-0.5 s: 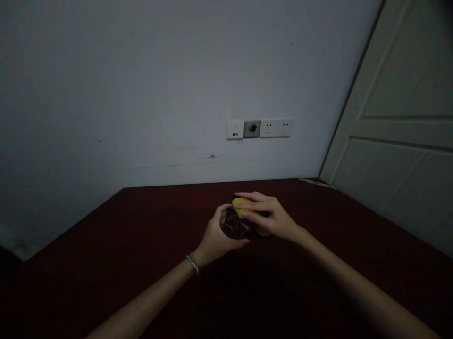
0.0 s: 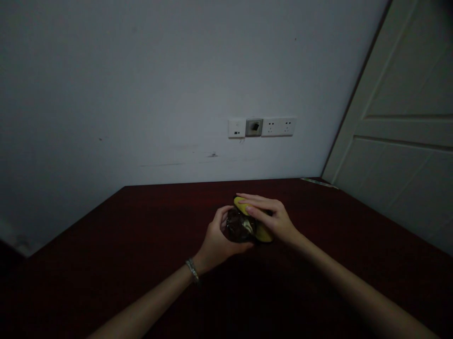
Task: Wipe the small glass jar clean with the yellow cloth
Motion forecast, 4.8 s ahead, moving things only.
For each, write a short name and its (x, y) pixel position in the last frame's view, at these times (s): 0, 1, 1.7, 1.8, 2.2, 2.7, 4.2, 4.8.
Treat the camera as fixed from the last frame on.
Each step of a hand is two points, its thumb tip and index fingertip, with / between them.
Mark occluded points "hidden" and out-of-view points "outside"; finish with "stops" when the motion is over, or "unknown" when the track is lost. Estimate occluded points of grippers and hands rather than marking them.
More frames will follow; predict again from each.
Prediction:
small glass jar: (236, 225) (230, 213) (232, 213) (232, 213) (232, 213) (230, 218) (243, 229) (242, 227)
yellow cloth: (253, 218) (243, 211) (247, 207) (247, 206) (246, 207) (242, 215) (258, 222) (259, 223)
left hand: (252, 246)/(235, 210) (238, 223)/(234, 209) (239, 224)/(238, 211) (240, 224)/(237, 211) (240, 224)/(237, 214) (246, 233)/(232, 212) (255, 252)/(239, 213) (252, 249)/(236, 211)
right hand: (247, 211)/(237, 204) (246, 223)/(236, 213) (249, 217)/(240, 207) (249, 215)/(240, 204) (247, 216)/(240, 205) (243, 224)/(234, 217) (246, 210)/(237, 204) (247, 211)/(238, 203)

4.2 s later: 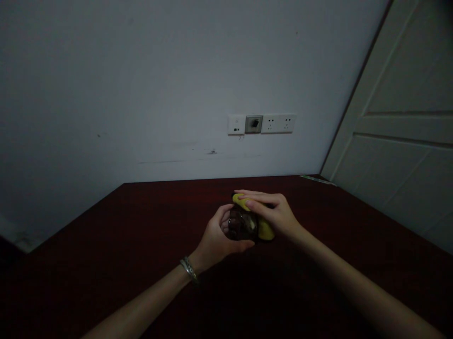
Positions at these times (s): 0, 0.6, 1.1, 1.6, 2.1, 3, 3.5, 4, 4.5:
small glass jar: (241, 224) (241, 222) (233, 210) (238, 212) (238, 213) (235, 216) (231, 219) (238, 224) (239, 226)
yellow cloth: (256, 217) (257, 217) (243, 203) (249, 205) (248, 205) (246, 208) (236, 210) (240, 207) (246, 216)
left hand: (253, 245)/(238, 208) (250, 243)/(235, 206) (241, 223)/(236, 204) (244, 222)/(239, 207) (241, 222)/(243, 206) (248, 242)/(234, 198) (247, 238)/(236, 207) (251, 248)/(241, 207) (255, 247)/(244, 212)
right hand: (245, 205)/(236, 198) (246, 206)/(237, 198) (243, 210)/(235, 201) (238, 246)/(236, 186) (233, 234)/(239, 185) (234, 240)/(233, 188) (241, 225)/(227, 213) (244, 214)/(232, 202) (245, 216)/(233, 205)

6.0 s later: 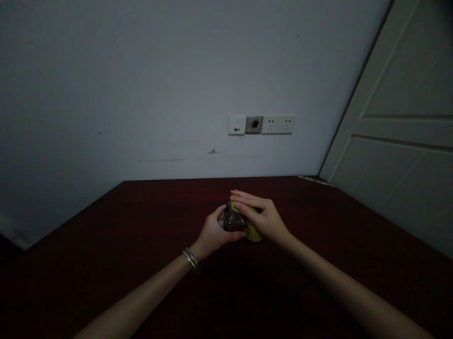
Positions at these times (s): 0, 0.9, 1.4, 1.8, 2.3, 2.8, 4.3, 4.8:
small glass jar: (234, 218) (232, 199) (236, 204) (235, 197) (233, 197) (236, 198) (231, 203) (235, 204)
yellow cloth: (248, 224) (242, 195) (236, 191) (248, 201) (248, 197) (253, 196) (243, 197) (254, 206)
left hand: (246, 236)/(237, 208) (244, 210)/(236, 190) (248, 216)/(239, 195) (245, 209)/(239, 196) (242, 204)/(239, 194) (246, 206)/(242, 195) (244, 212)/(233, 196) (248, 218)/(236, 197)
right hand: (236, 206)/(230, 198) (232, 194)/(224, 187) (233, 197)/(224, 191) (236, 185)/(229, 179) (238, 189)/(231, 181) (245, 193)/(236, 184) (235, 200)/(226, 194) (238, 192)/(230, 188)

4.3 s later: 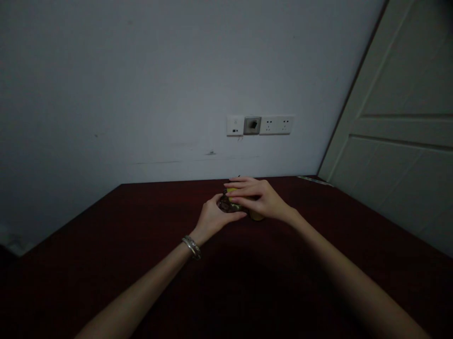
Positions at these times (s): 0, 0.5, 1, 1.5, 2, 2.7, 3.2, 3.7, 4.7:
yellow cloth: (241, 199) (253, 207) (255, 206) (243, 197) (241, 197) (244, 194) (251, 202) (245, 201) (250, 206)
left hand: (243, 214)/(232, 198) (247, 220)/(235, 199) (248, 217)/(237, 198) (237, 201)/(237, 200) (238, 203)/(238, 204) (243, 224)/(233, 190) (244, 214)/(236, 196) (243, 212)/(234, 198) (244, 217)/(232, 192)
right hand: (233, 202)/(224, 196) (236, 193)/(228, 189) (239, 190)/(230, 186) (234, 222)/(226, 175) (229, 221)/(225, 176) (235, 219)/(229, 173) (238, 182)/(231, 172) (236, 198)/(227, 185) (233, 193)/(228, 184)

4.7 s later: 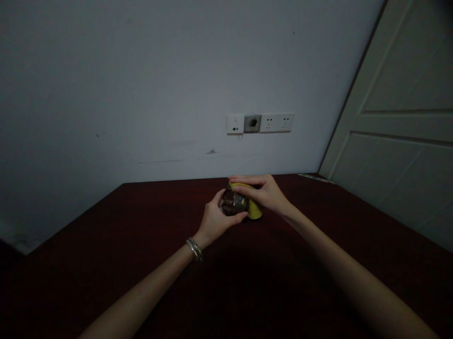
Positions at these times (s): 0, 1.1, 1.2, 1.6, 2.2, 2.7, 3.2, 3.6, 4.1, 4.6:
small glass jar: (234, 202) (233, 197) (230, 196) (232, 196) (228, 192) (228, 191) (227, 193) (226, 199) (230, 198) (234, 195)
yellow cloth: (251, 203) (250, 205) (247, 204) (252, 204) (246, 197) (246, 197) (242, 190) (236, 190) (246, 199) (253, 201)
left hand: (245, 214)/(233, 190) (244, 210)/(232, 189) (242, 207)/(232, 189) (243, 210)/(233, 187) (239, 200)/(235, 191) (238, 201)/(235, 191) (242, 207)/(233, 185) (242, 210)/(231, 189) (242, 211)/(231, 187) (246, 212)/(232, 185)
right hand: (234, 190)/(229, 182) (237, 190)/(230, 181) (236, 196)/(228, 187) (243, 191)/(237, 181) (241, 198)/(235, 188) (241, 195)/(235, 186) (239, 200)/(231, 191) (235, 202)/(224, 197) (236, 197)/(226, 188) (239, 183)/(236, 175)

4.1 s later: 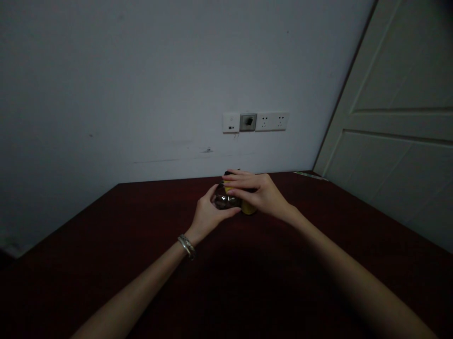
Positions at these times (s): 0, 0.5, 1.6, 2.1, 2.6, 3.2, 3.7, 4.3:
small glass jar: (226, 197) (229, 194) (226, 191) (224, 190) (226, 187) (227, 195) (229, 202) (229, 211)
yellow cloth: (240, 197) (247, 199) (244, 199) (237, 188) (242, 188) (240, 198) (242, 207) (236, 202)
left hand: (237, 209)/(226, 185) (241, 209)/(227, 184) (233, 199)/(230, 190) (229, 192)/(232, 194) (231, 200)/(224, 180) (236, 203)/(227, 187) (241, 215)/(228, 184) (245, 230)/(236, 187)
right hand: (230, 195)/(221, 187) (234, 182)/(230, 174) (234, 185)/(228, 175) (222, 213)/(223, 167) (227, 189)/(229, 166) (233, 178)/(224, 170) (234, 190)/(221, 182) (231, 209)/(217, 203)

